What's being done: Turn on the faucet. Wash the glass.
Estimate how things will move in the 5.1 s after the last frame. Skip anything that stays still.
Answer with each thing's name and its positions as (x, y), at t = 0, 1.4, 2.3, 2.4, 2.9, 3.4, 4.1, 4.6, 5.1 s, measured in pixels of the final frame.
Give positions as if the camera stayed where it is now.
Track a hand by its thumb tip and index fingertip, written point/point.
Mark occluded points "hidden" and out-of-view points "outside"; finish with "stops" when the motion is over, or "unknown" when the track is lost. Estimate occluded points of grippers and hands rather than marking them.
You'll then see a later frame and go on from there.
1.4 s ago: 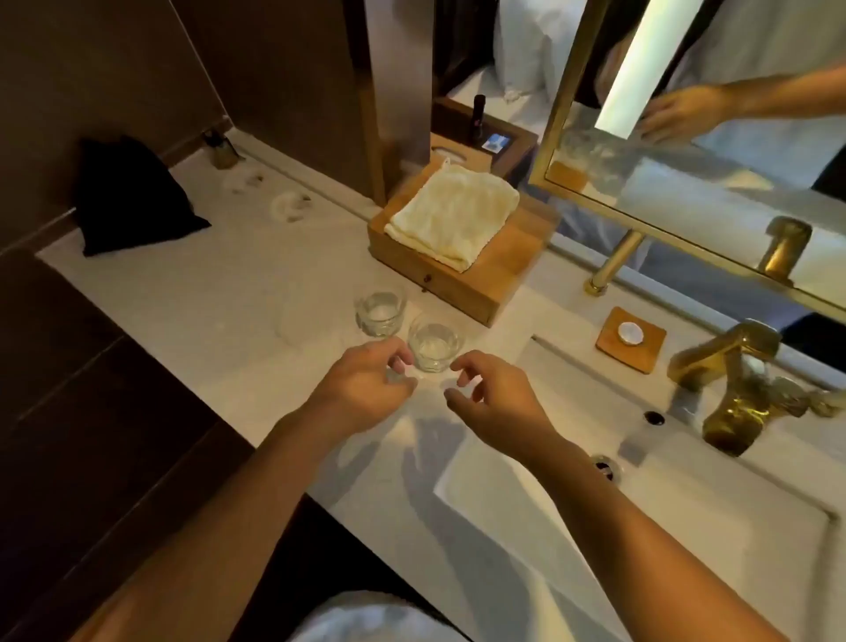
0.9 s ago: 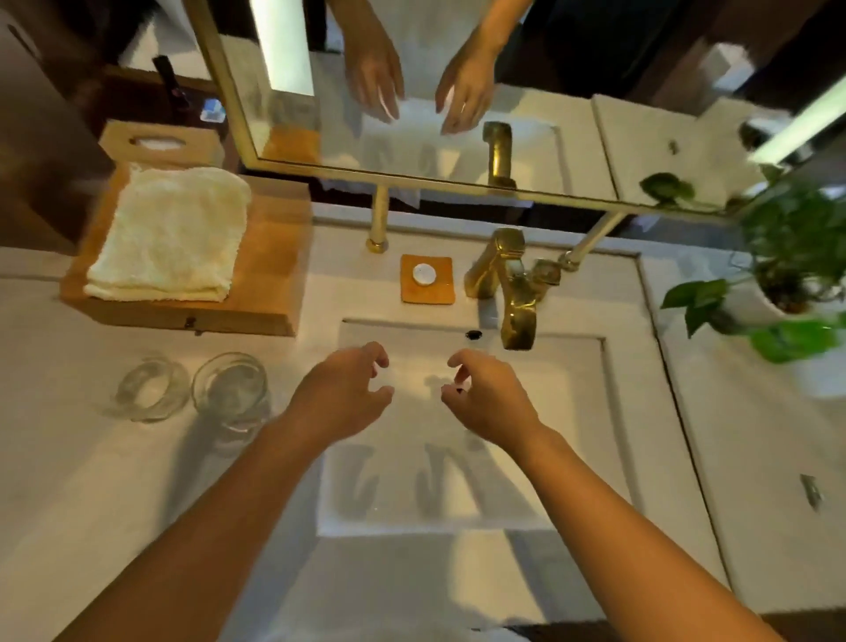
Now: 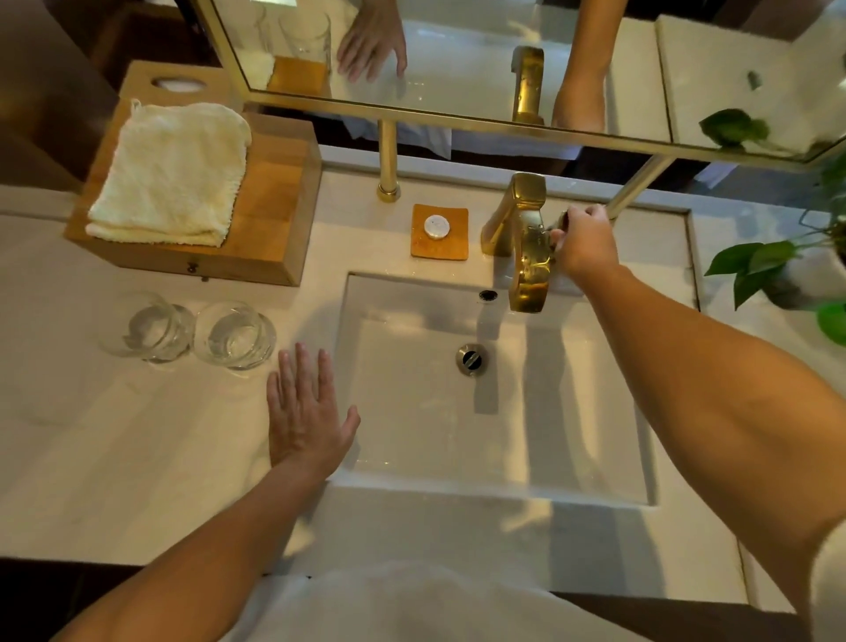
clear drinking glass: (233, 336) (233, 336) (314, 341) (362, 342) (485, 352) (492, 341) (500, 338) (495, 328) (489, 335)
left hand: (351, 420)/(318, 355) (285, 420)/(284, 401) (265, 445)/(204, 408) (269, 439)/(207, 406) (327, 435)/(269, 408) (496, 354)/(484, 338) (497, 333)/(484, 364) (535, 349)/(523, 350) (519, 360)/(520, 363)
right hand: (559, 232)/(567, 217) (297, 344)/(301, 322) (299, 377)/(303, 304) (347, 381)/(353, 311) (471, 383)/(486, 320) (473, 372)/(494, 319) (516, 309)/(482, 329) (501, 305)/(479, 330) (501, 308)/(474, 330)

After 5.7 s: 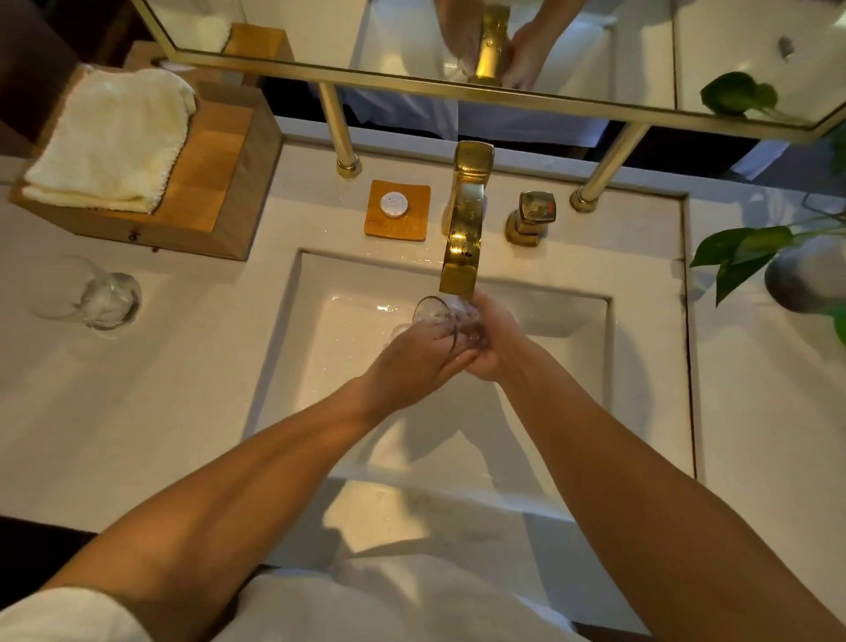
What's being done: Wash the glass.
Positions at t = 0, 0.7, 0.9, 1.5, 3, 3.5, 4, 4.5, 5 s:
left hand: (472, 347)/(476, 340) (474, 339)/(470, 345) (443, 299)/(457, 319) (466, 343)/(460, 347) (448, 333)/(456, 313) (445, 341)/(458, 314) (442, 347)/(454, 329) (444, 347)/(458, 327) (432, 351)/(456, 338)
right hand: (452, 290)/(435, 313) (457, 287)/(435, 315) (452, 286)/(430, 308) (455, 303)/(439, 326) (460, 279)/(444, 294) (459, 284)/(438, 302) (453, 287)/(435, 306) (460, 286)/(437, 305) (459, 289)/(438, 299)

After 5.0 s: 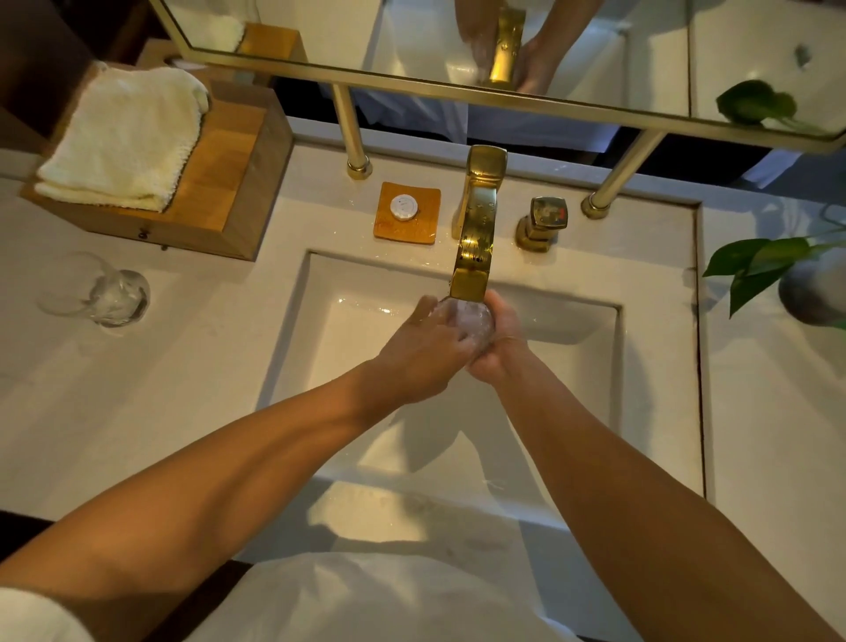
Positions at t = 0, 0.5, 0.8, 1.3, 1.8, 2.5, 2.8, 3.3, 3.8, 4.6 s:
clear drinking glass: (467, 323) (478, 319) (504, 326) (456, 329) (470, 325) (466, 319) (465, 321) (459, 336) (455, 334) (465, 323)
left hand: (439, 355)/(463, 342) (402, 383)/(418, 381) (434, 387)/(448, 360) (453, 302)/(465, 321) (469, 349)/(465, 346) (478, 299)/(469, 320) (477, 299)/(463, 320) (461, 318)/(468, 318) (448, 307)/(458, 311) (485, 316)/(473, 339)
right hand: (468, 293)/(446, 303) (473, 286)/(488, 280) (509, 291)/(511, 293) (456, 297)/(439, 317) (466, 298)/(446, 315) (470, 307)/(448, 315) (474, 309)/(456, 317) (472, 309)/(466, 313) (465, 292)/(451, 301) (474, 303)/(455, 321)

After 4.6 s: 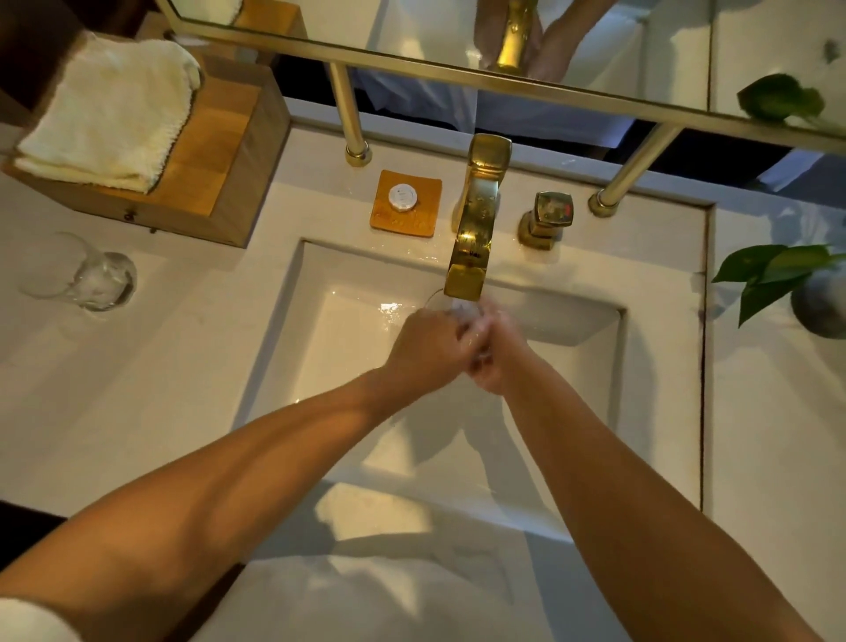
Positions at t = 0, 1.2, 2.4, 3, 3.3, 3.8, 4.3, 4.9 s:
clear drinking glass: (461, 322) (458, 331) (473, 330) (462, 318) (455, 308) (459, 354) (466, 327) (442, 321)
left hand: (482, 316)/(469, 339) (464, 306)/(465, 311) (493, 362)/(480, 349) (498, 332)/(485, 334) (494, 331)/(477, 337) (474, 378)/(466, 369) (486, 302)/(473, 326) (487, 314)/(479, 337)
right hand: (472, 302)/(451, 320) (466, 294)/(456, 294) (477, 315)/(458, 329) (467, 292)/(451, 309) (457, 286)/(449, 311) (455, 325)/(434, 353) (464, 293)/(452, 310) (459, 295)/(445, 311)

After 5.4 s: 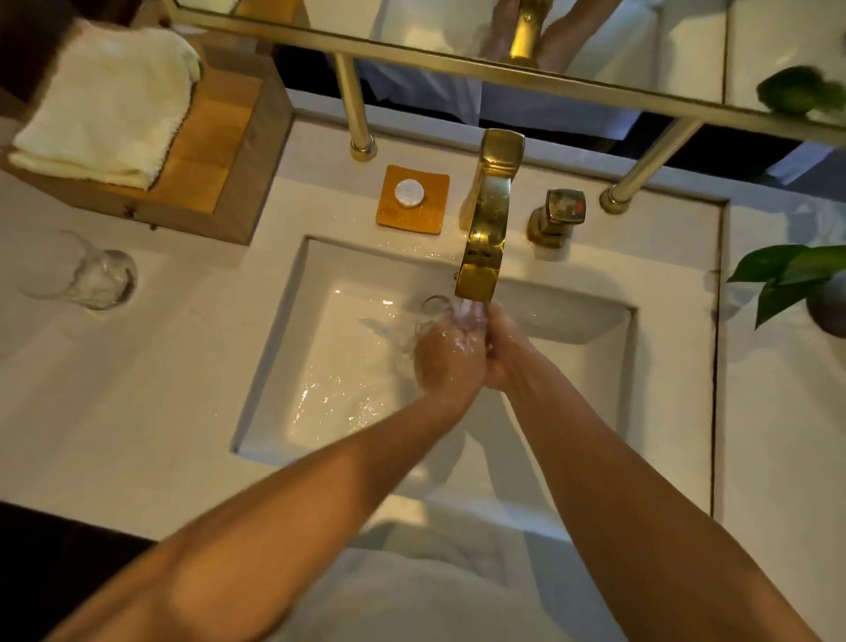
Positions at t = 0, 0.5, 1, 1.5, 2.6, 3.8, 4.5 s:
clear drinking glass: (455, 323) (456, 327) (465, 329) (460, 332) (467, 334) (470, 330) (483, 330)
left hand: (471, 299)/(470, 322) (490, 313)/(474, 332) (499, 337)/(481, 340) (488, 348)/(475, 348) (454, 300)/(463, 322) (480, 310)/(480, 331) (489, 332)/(472, 338)
right hand: (462, 293)/(446, 317) (470, 304)/(451, 318) (471, 301)/(449, 314) (469, 301)/(442, 321) (471, 304)/(446, 327) (471, 304)/(451, 324) (485, 302)/(460, 313)

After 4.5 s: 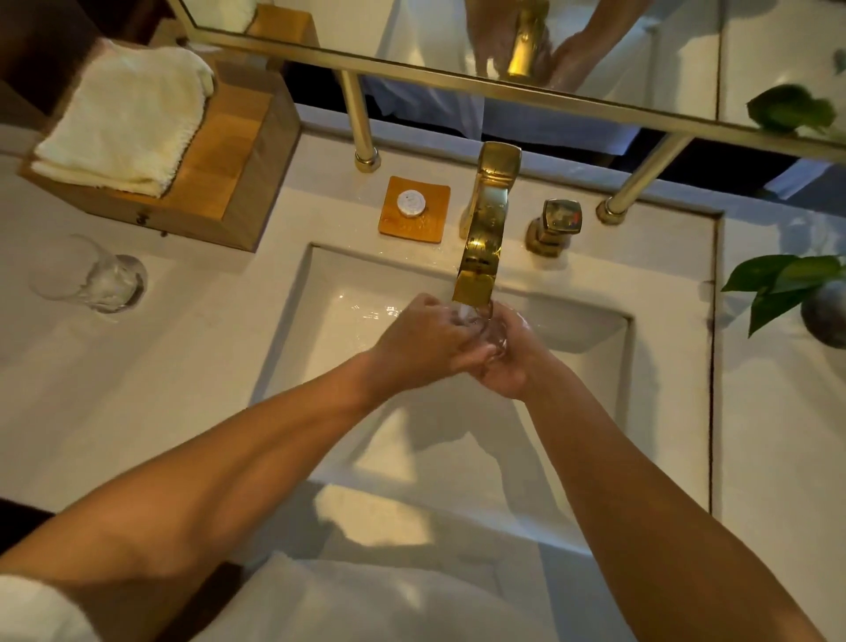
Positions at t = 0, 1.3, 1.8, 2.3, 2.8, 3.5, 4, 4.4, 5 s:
clear drinking glass: (481, 335) (463, 336) (468, 340) (472, 331) (467, 344) (455, 334) (462, 324) (468, 344) (468, 340)
left hand: (486, 336)/(470, 342) (463, 365)/(476, 364) (466, 370)/(481, 368) (484, 367)/(465, 360) (468, 351)/(475, 350) (452, 305)/(482, 320) (456, 304)/(478, 321) (466, 309)/(470, 321) (490, 376)/(473, 309)
right hand: (484, 307)/(459, 318) (478, 309)/(443, 325) (479, 312)/(447, 329) (478, 320)/(446, 327) (472, 305)/(458, 328) (452, 301)/(462, 300) (433, 324)/(462, 302) (457, 321)/(467, 324) (460, 319)/(427, 318)

